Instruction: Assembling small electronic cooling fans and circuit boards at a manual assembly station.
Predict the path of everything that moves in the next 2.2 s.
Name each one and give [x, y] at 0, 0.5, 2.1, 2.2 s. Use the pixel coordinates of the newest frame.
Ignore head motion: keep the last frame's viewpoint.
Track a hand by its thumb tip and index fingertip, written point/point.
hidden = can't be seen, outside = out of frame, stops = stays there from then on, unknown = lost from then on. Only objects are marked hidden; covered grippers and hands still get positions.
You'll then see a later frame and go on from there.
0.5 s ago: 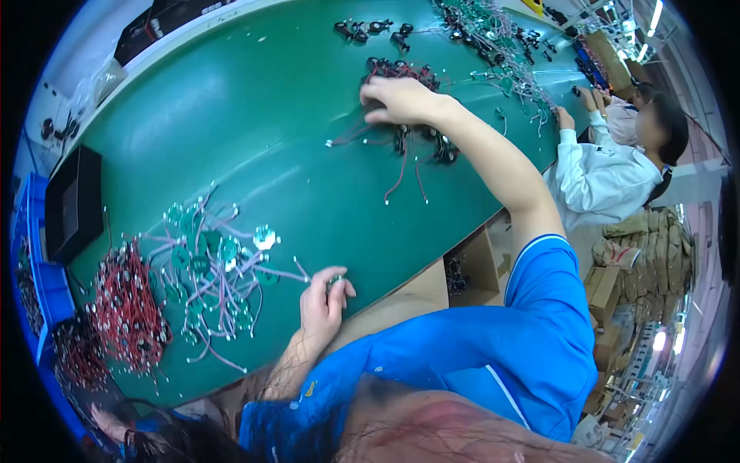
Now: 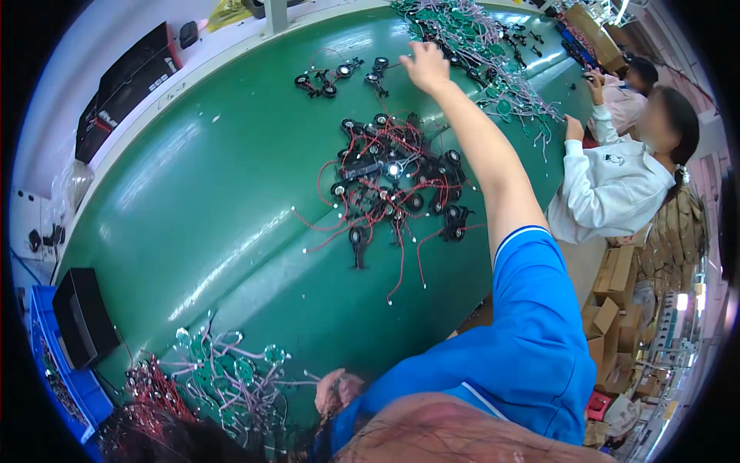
black plastic fan housing with red wire: hidden [423, 43] [382, 68] [381, 70]
left hand: [333, 369]/[340, 362] [336, 345]/[339, 340] [345, 383]/[341, 374] [345, 383]/[340, 373]
right hand: [398, 58]/[409, 45] [388, 71]/[393, 58] [396, 48]/[405, 38] [384, 53]/[391, 41]

